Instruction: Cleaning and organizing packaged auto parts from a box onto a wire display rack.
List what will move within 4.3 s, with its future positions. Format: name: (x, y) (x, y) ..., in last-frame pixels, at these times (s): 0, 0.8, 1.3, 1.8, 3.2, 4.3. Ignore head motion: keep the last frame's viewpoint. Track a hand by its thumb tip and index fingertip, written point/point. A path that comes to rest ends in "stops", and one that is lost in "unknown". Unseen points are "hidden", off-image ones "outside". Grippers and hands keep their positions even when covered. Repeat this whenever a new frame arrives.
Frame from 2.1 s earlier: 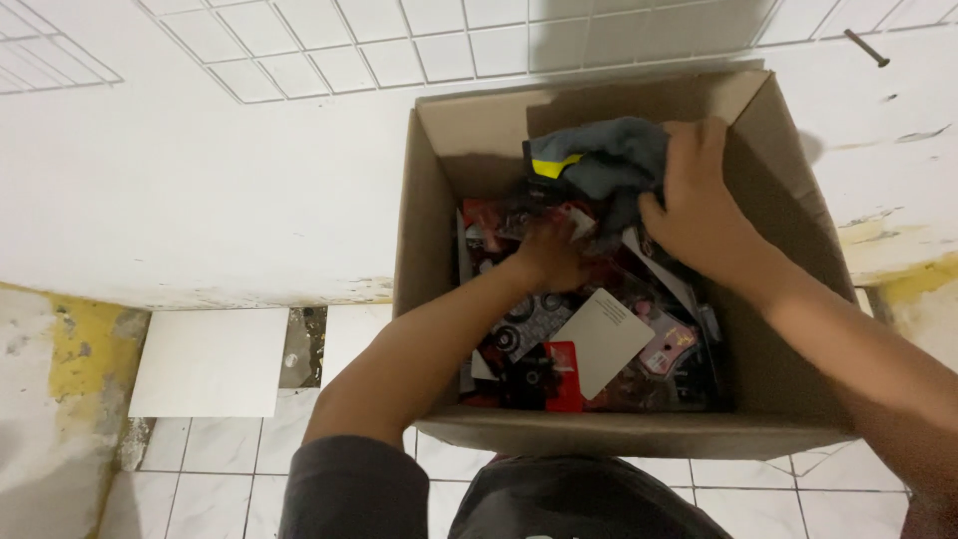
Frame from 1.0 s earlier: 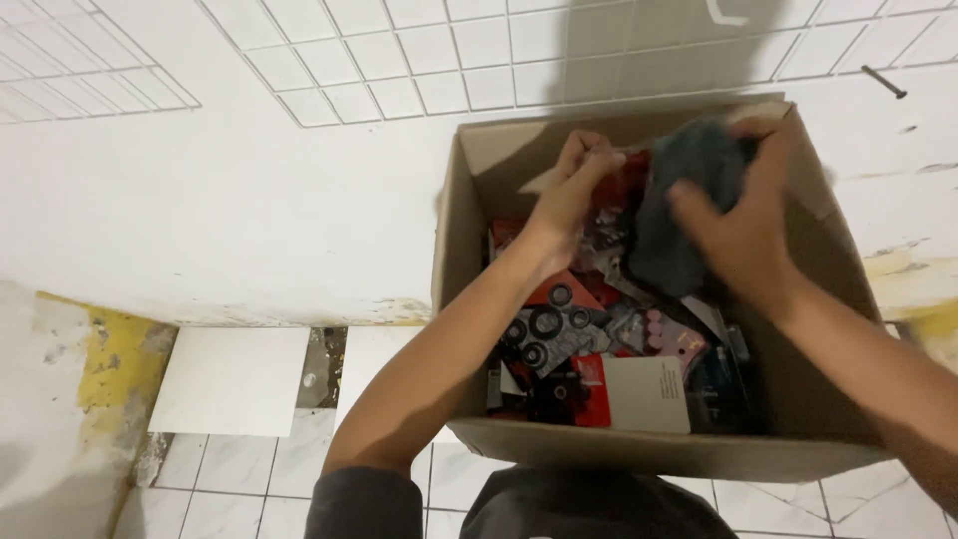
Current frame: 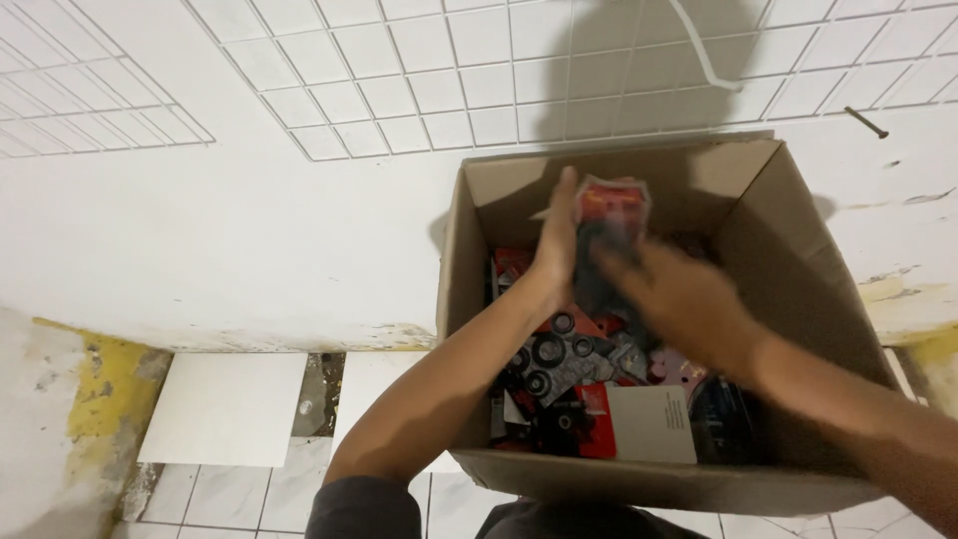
gray and yellow cleaning cloth: (602, 266) (639, 220) (602, 272) (591, 301) (627, 230) (611, 274)
red plastic packet of pink rollers: (612, 222) (610, 255) (629, 235) (621, 246) (592, 252) (589, 226)
left hand: (571, 156)/(605, 177) (604, 168)/(625, 205) (596, 179)/(631, 212) (595, 180)/(628, 205) (582, 179)/(634, 202) (555, 170)/(609, 188)
right hand: (627, 276)/(595, 255) (646, 225)/(633, 174) (623, 292)/(606, 280) (604, 315)/(585, 308) (639, 232)/(637, 229) (627, 276)/(615, 277)

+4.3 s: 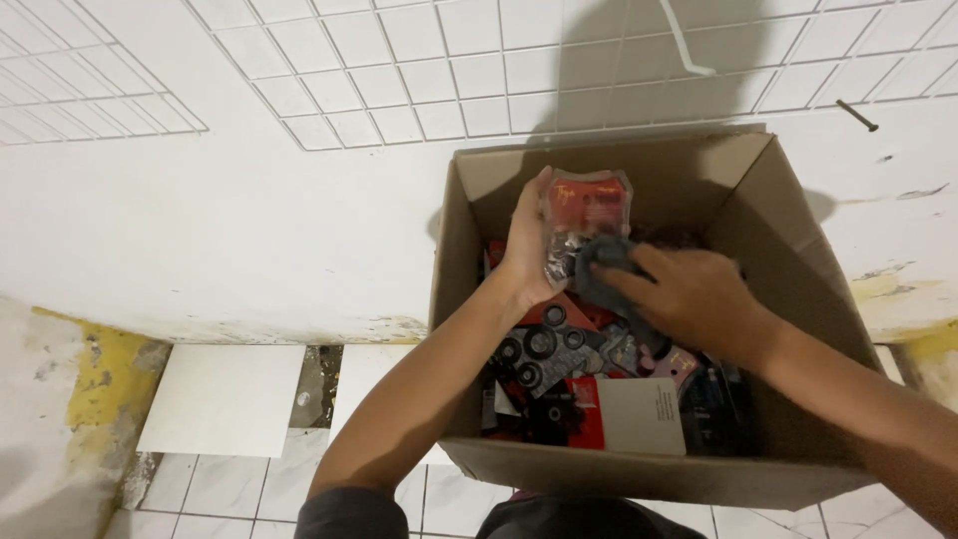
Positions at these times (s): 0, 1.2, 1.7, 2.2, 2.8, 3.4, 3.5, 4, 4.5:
gray and yellow cleaning cloth: (605, 273) (591, 280) (601, 259) (634, 233) (595, 289) (630, 231) (634, 227) (617, 250) (607, 266)
red plastic packet of pink rollers: (584, 225) (586, 223) (582, 212) (578, 214) (596, 218) (598, 271) (605, 275) (614, 260) (631, 231)
left hand: (550, 169)/(603, 187) (530, 192)/(573, 190) (526, 173)/(583, 172) (523, 175)/(582, 173) (550, 170)/(577, 168) (597, 176)/(625, 201) (606, 185)/(642, 211) (620, 185)/(628, 208) (593, 208)/(636, 219)
right hand: (621, 274)/(609, 276) (594, 288)/(585, 276) (620, 275)/(609, 254) (650, 247)/(642, 220) (598, 312)/(589, 284) (641, 234)/(632, 227) (657, 230)/(640, 223) (621, 256)/(623, 255) (626, 294)/(597, 251)

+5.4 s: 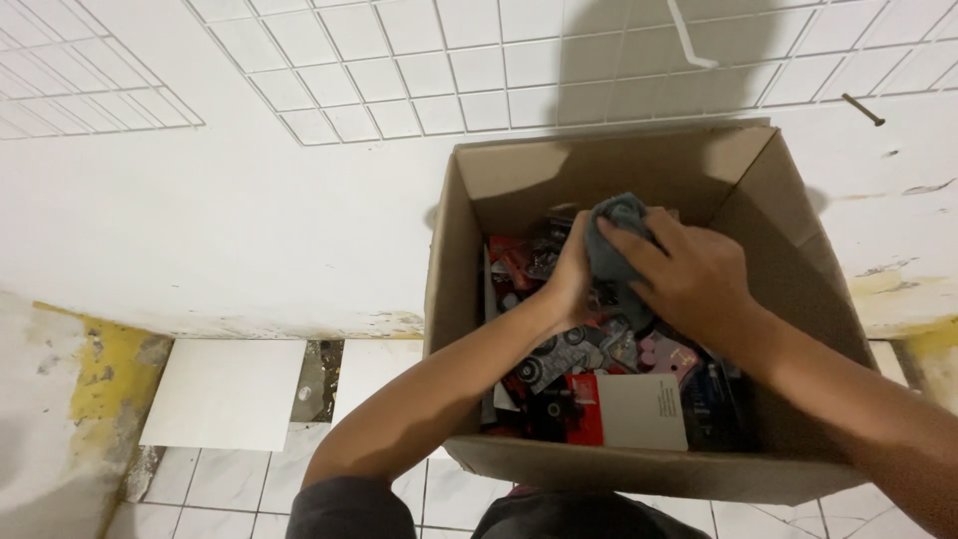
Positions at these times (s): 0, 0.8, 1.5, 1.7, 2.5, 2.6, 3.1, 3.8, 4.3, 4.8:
gray and yellow cleaning cloth: (617, 243) (601, 278) (654, 206) (596, 285) (616, 281) (622, 269) (649, 222) (597, 297) (593, 298) (656, 228)
red plastic packet of pink rollers: hidden (624, 230) (610, 250) (608, 228) (597, 225) (596, 228) (596, 248) (607, 232) (602, 225) (612, 233)
left hand: (592, 199)/(618, 208) (603, 157)/(632, 184) (596, 174)/(621, 189) (585, 157)/(609, 181) (560, 180)/(609, 201) (571, 201)/(598, 205) (583, 188)/(611, 215) (583, 175)/(615, 199) (566, 174)/(601, 196) (634, 206)/(605, 166)
right hand: (625, 258)/(612, 226) (613, 287)/(608, 288) (673, 214)/(657, 191) (616, 289)/(592, 288) (663, 308)/(603, 274) (647, 268)/(610, 257) (681, 232)/(646, 207) (615, 299)/(586, 301) (611, 305)/(591, 301) (599, 270)/(641, 188)

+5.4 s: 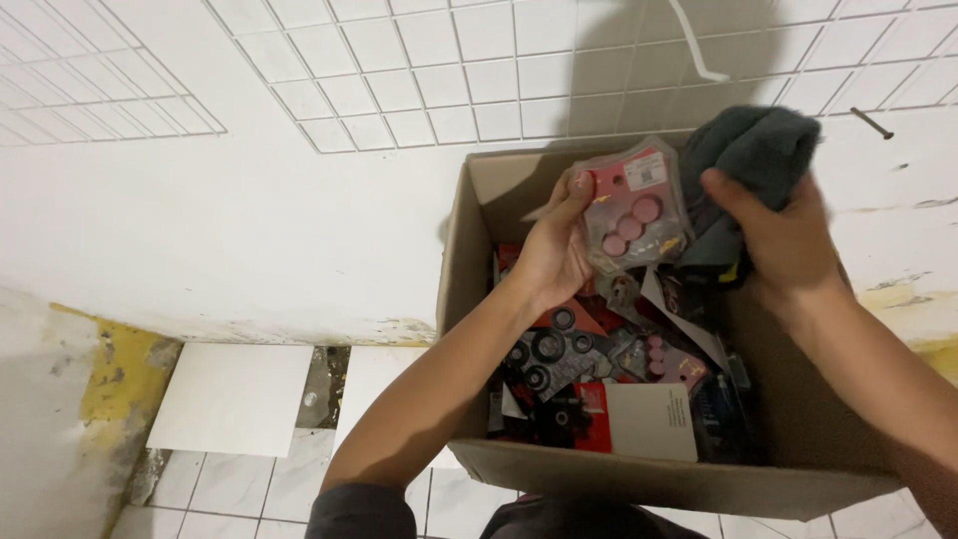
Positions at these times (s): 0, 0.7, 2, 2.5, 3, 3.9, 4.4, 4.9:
gray and yellow cleaning cloth: (741, 172) (648, 206) (700, 174) (701, 173) (654, 196) (673, 202) (637, 228) (626, 240)
red plastic packet of pink rollers: (633, 207) (644, 232) (646, 219) (639, 218) (633, 239) (602, 187) (596, 189) (611, 186)
left hand: (582, 177)/(604, 171) (617, 218)/(647, 178) (607, 176)/(661, 163) (601, 173)/(662, 162) (606, 185)/(650, 185) (543, 150)/(611, 133) (530, 147)/(608, 149) (565, 151)/(595, 150)
right hand: (717, 187)/(734, 153) (664, 237)/(632, 211) (703, 198)/(693, 176) (701, 187)/(694, 185) (652, 202)/(652, 203) (685, 230)/(668, 199) (642, 243)/(633, 243) (634, 252)/(626, 236)

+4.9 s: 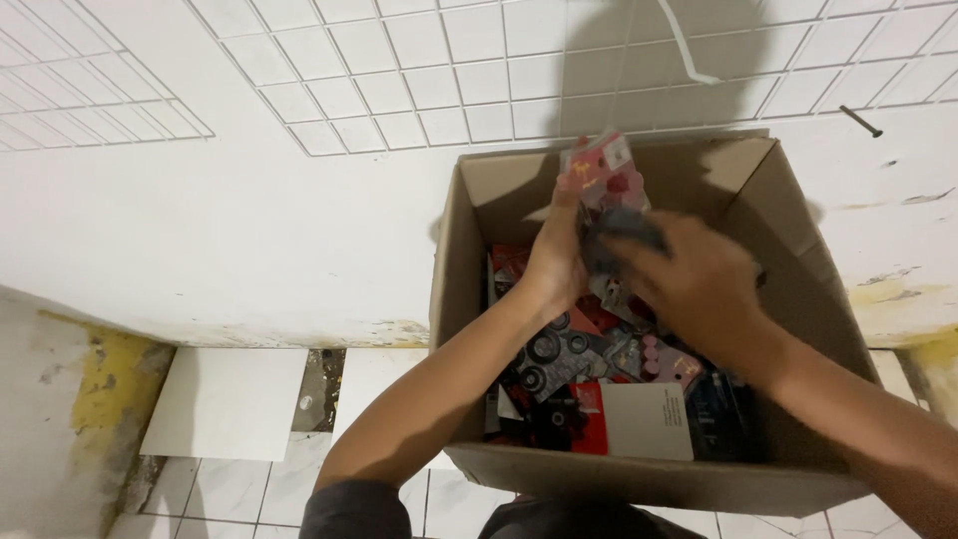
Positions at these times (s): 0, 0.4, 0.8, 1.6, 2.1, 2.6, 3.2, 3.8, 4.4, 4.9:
gray and yellow cleaning cloth: (620, 241) (633, 241) (618, 240) (672, 191) (674, 183) (662, 203) (646, 206) (681, 166) (651, 203) (632, 224)
red plastic packet of pink rollers: (605, 187) (624, 189) (626, 189) (624, 214) (630, 222) (623, 221) (634, 214) (641, 221) (617, 222) (658, 199)
left hand: (558, 153)/(588, 151) (600, 191)/(624, 156) (600, 182)/(626, 148) (600, 186)/(638, 156) (602, 191)/(642, 163) (606, 188)/(651, 158) (619, 175)/(635, 152) (609, 194)/(641, 160) (602, 191)/(645, 161) (601, 191)/(648, 165)
right hand: (629, 253)/(620, 237) (634, 250)/(625, 233) (620, 275)/(612, 265) (676, 214)/(663, 181) (674, 217)/(662, 184) (667, 226)/(653, 207) (651, 231)/(641, 216) (683, 191)/(674, 159) (660, 236)/(642, 218) (639, 261)/(609, 245)

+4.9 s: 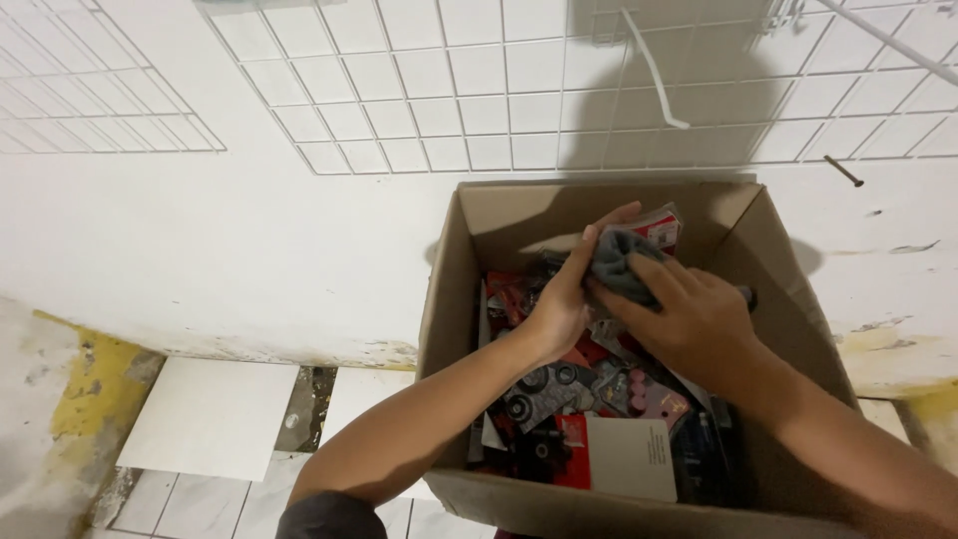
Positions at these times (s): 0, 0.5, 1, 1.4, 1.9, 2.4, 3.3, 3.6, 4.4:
gray and yellow cleaning cloth: (623, 262) (626, 256) (671, 228) (623, 276) (658, 244) (656, 251) (670, 228) (640, 243) (616, 265)
red plastic packet of pink rollers: (647, 240) (629, 251) (614, 265) (590, 233) (595, 238) (600, 241) (617, 255) (608, 267) (627, 251)
left hand: (592, 229)/(639, 207) (591, 212)/(626, 203) (564, 216)/(628, 234) (531, 208)/(590, 206) (531, 202)/(602, 228) (550, 211)/(607, 215) (569, 215)/(627, 208) (579, 210)/(630, 212) (583, 221)/(632, 236)
right hand: (628, 298)/(599, 281) (631, 280)/(618, 268) (669, 260)/(661, 229) (630, 307)/(609, 283) (666, 270)/(665, 252) (655, 272)/(654, 254) (689, 239)/(678, 180) (672, 253)/(634, 223) (636, 287)/(595, 268)

